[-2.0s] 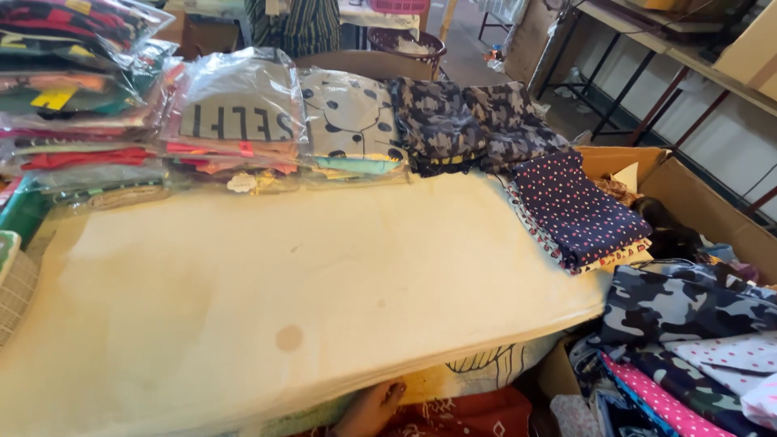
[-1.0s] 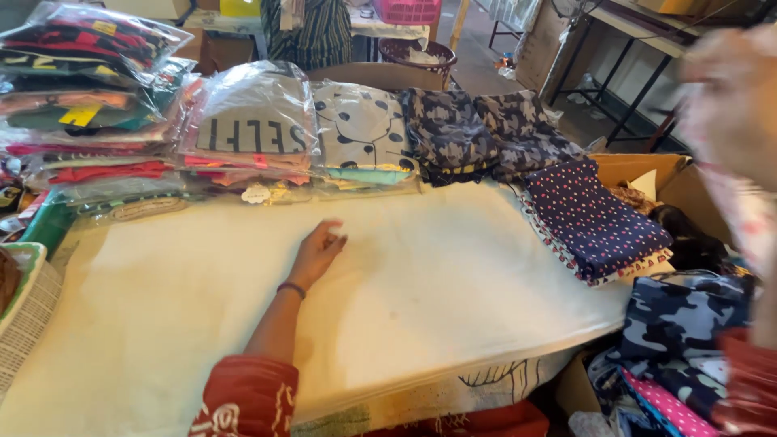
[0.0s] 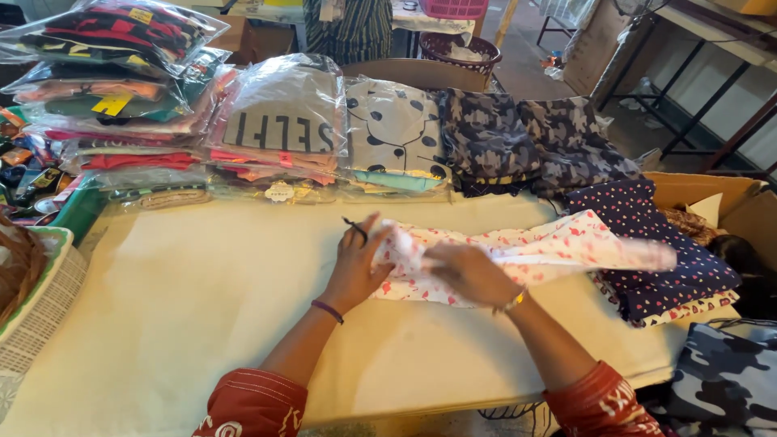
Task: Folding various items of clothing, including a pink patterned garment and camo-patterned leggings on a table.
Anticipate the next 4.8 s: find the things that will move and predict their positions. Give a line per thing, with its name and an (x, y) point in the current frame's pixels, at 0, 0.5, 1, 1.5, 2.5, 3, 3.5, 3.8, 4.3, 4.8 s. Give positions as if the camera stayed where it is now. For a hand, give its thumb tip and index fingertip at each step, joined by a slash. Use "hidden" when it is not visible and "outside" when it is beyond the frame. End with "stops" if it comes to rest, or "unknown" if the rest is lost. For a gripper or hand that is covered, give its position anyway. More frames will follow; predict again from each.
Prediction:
white pants with pink flamingo print: (498, 257) (409, 267) (353, 261) (355, 308) (345, 312) (333, 248) (341, 287) (347, 277) (341, 255) (343, 271)
left hand: (388, 266)/(385, 226) (269, 206)/(267, 200) (147, 218)/(135, 217) (221, 273)/(204, 265) (284, 263)/(273, 244) (131, 223)/(87, 207) (268, 234)/(256, 216) (246, 199)/(235, 197) (238, 153)/(218, 143) (317, 229)/(310, 190)
right hand: (433, 267)/(430, 253) (456, 308)/(452, 279) (462, 233)/(468, 213) (465, 270)/(453, 255) (470, 274)/(452, 265) (645, 232)/(653, 222) (490, 240)/(493, 225) (535, 204)/(534, 197) (574, 156)/(590, 135) (560, 345)/(604, 256)

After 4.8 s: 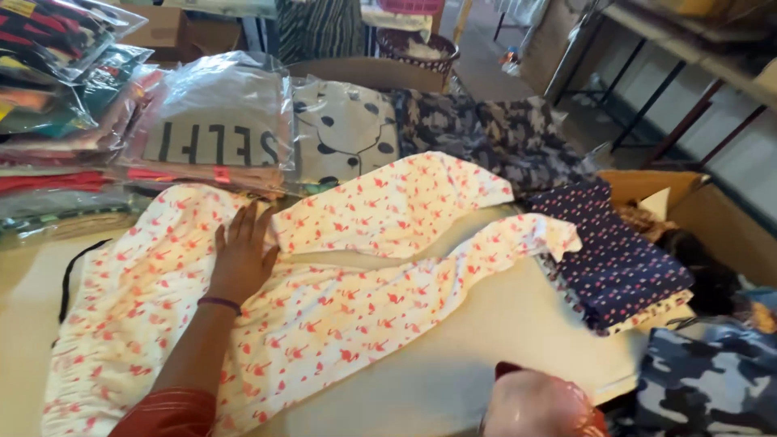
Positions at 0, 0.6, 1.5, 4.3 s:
white pants with pink flamingo print: (310, 291) (296, 293) (294, 306) (293, 304)
left hand: (277, 251)/(267, 210) (158, 233)/(116, 214) (21, 265)/(11, 255) unknown
right hand: (530, 397)/(571, 293) outside/(473, 430) (432, 275)/(428, 262) (587, 305)/(582, 298)

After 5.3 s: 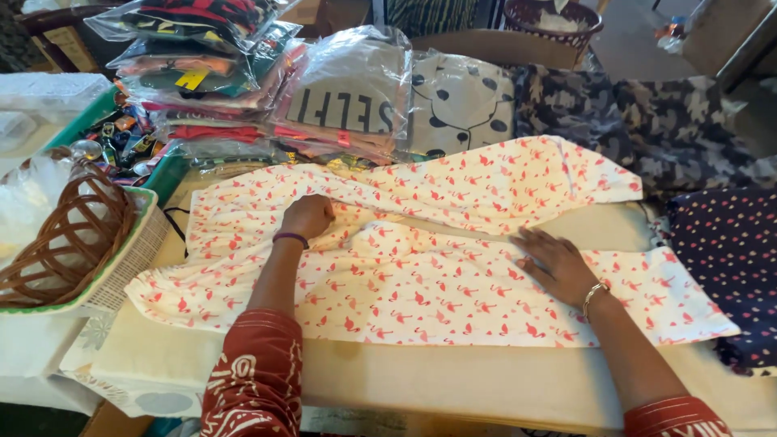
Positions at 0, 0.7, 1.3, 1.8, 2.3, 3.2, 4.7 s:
white pants with pink flamingo print: (388, 255) (379, 251) (390, 257) (402, 249) (369, 246) (366, 251) (378, 250)
left hand: (330, 216)/(326, 212) (328, 207)/(313, 190) (389, 226)/(392, 218) (398, 239)/(397, 207) (460, 296)/(460, 249) (454, 305)/(464, 269) (282, 185)/(277, 175)
right hand: (522, 264)/(514, 238) (606, 257)/(612, 243) (493, 271)/(497, 232) (579, 245)/(592, 222) (497, 287)/(488, 254) (521, 277)/(514, 245) (485, 223)/(482, 208)

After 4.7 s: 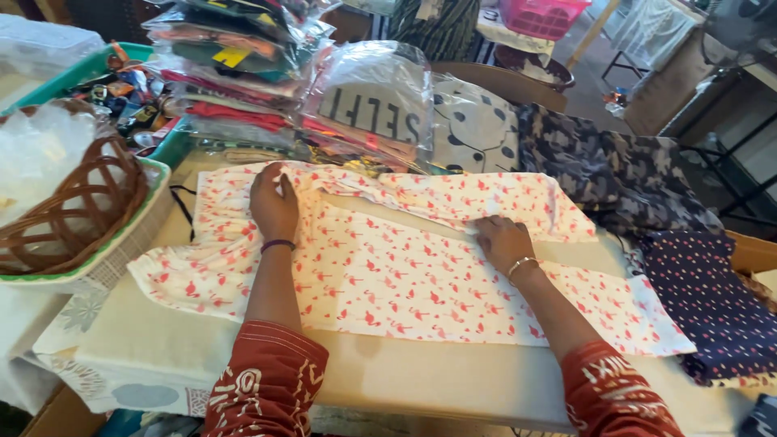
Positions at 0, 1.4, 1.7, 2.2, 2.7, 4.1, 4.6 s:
white pants with pink flamingo print: (376, 255) (384, 271) (374, 261) (380, 268) (385, 273) (374, 265) (405, 284)
left hand: (288, 178)/(284, 168) (409, 228)/(417, 209) (431, 255)/(440, 239) (393, 227)/(397, 213) (381, 237)/(382, 233) (436, 328)/(439, 312) (402, 280)/(403, 270)
right hand: (478, 240)/(477, 226) (465, 251)/(470, 237) (478, 261)/(480, 253) (513, 290)/(517, 278) (632, 286)/(628, 278) (595, 331)/(593, 308) (514, 337)/(502, 314)

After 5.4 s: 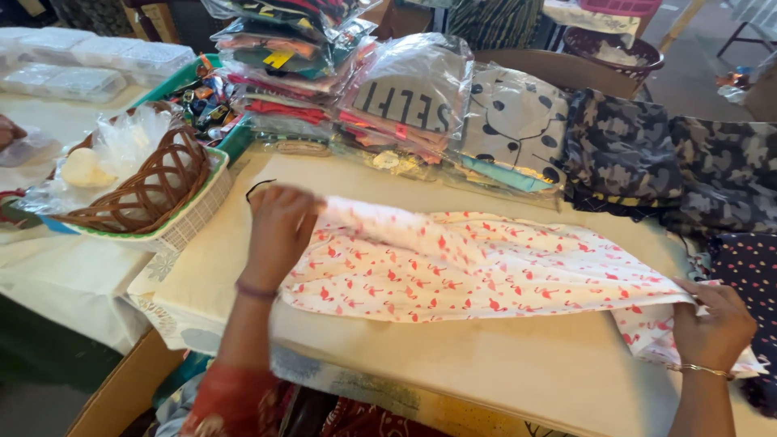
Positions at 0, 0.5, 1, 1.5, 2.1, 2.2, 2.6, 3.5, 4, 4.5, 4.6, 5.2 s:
white pants with pink flamingo print: (467, 267) (476, 267) (475, 284) (463, 217) (463, 246) (464, 241) (468, 249) (473, 254) (466, 250) (468, 252) (465, 254) (420, 246)
left hand: (315, 215)/(321, 208) (297, 303)/(306, 287) (232, 214)/(228, 204) (231, 208)/(241, 199) (421, 287)/(428, 270) (434, 283)/(437, 272) (435, 263)/(436, 263) (486, 259)/(482, 240) (407, 190)/(406, 183) (413, 192)/(410, 186) (438, 212)/(431, 194) (450, 207)/(469, 210)
right hand: (684, 301)/(682, 284) (686, 301)/(683, 284) (736, 300)/(729, 286) (726, 291)/(720, 284) (717, 291)/(724, 275) (731, 276)/(750, 252) (768, 277)/outside outside outside outside outside (535, 206)/(568, 167)

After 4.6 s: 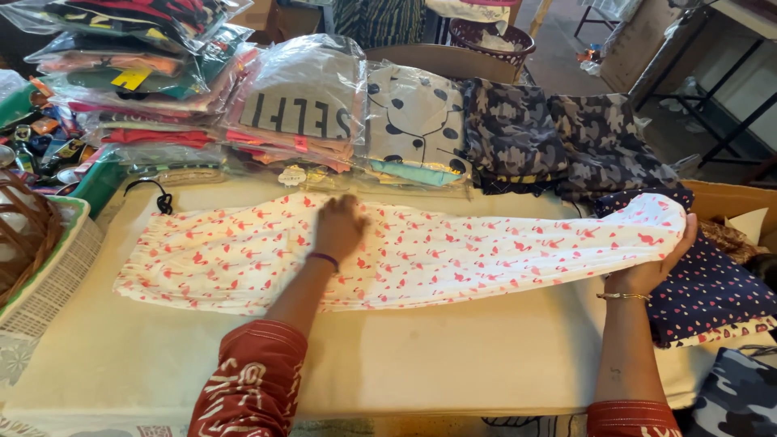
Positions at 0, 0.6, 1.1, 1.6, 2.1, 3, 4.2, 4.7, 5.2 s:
white pants with pink flamingo print: (401, 255) (353, 261) (324, 260) (302, 249) (290, 253) (290, 253) (297, 258) (290, 261) (286, 255)
left hand: (366, 218)/(355, 201) (377, 211)/(396, 211) (337, 241)/(341, 198) (282, 220)/(271, 179) (389, 245)/(385, 217) (364, 232)/(354, 206) (278, 251)/(282, 228) (271, 255)/(272, 229) (377, 247)/(376, 222)
right hand: (665, 229)/(694, 215) (457, 199)/(479, 158) (445, 235)/(448, 209) (434, 230)/(436, 204) (402, 257)/(408, 226) (414, 251)/(420, 223) (432, 245)/(448, 215) (399, 306)/(403, 300) (387, 272)/(382, 246)

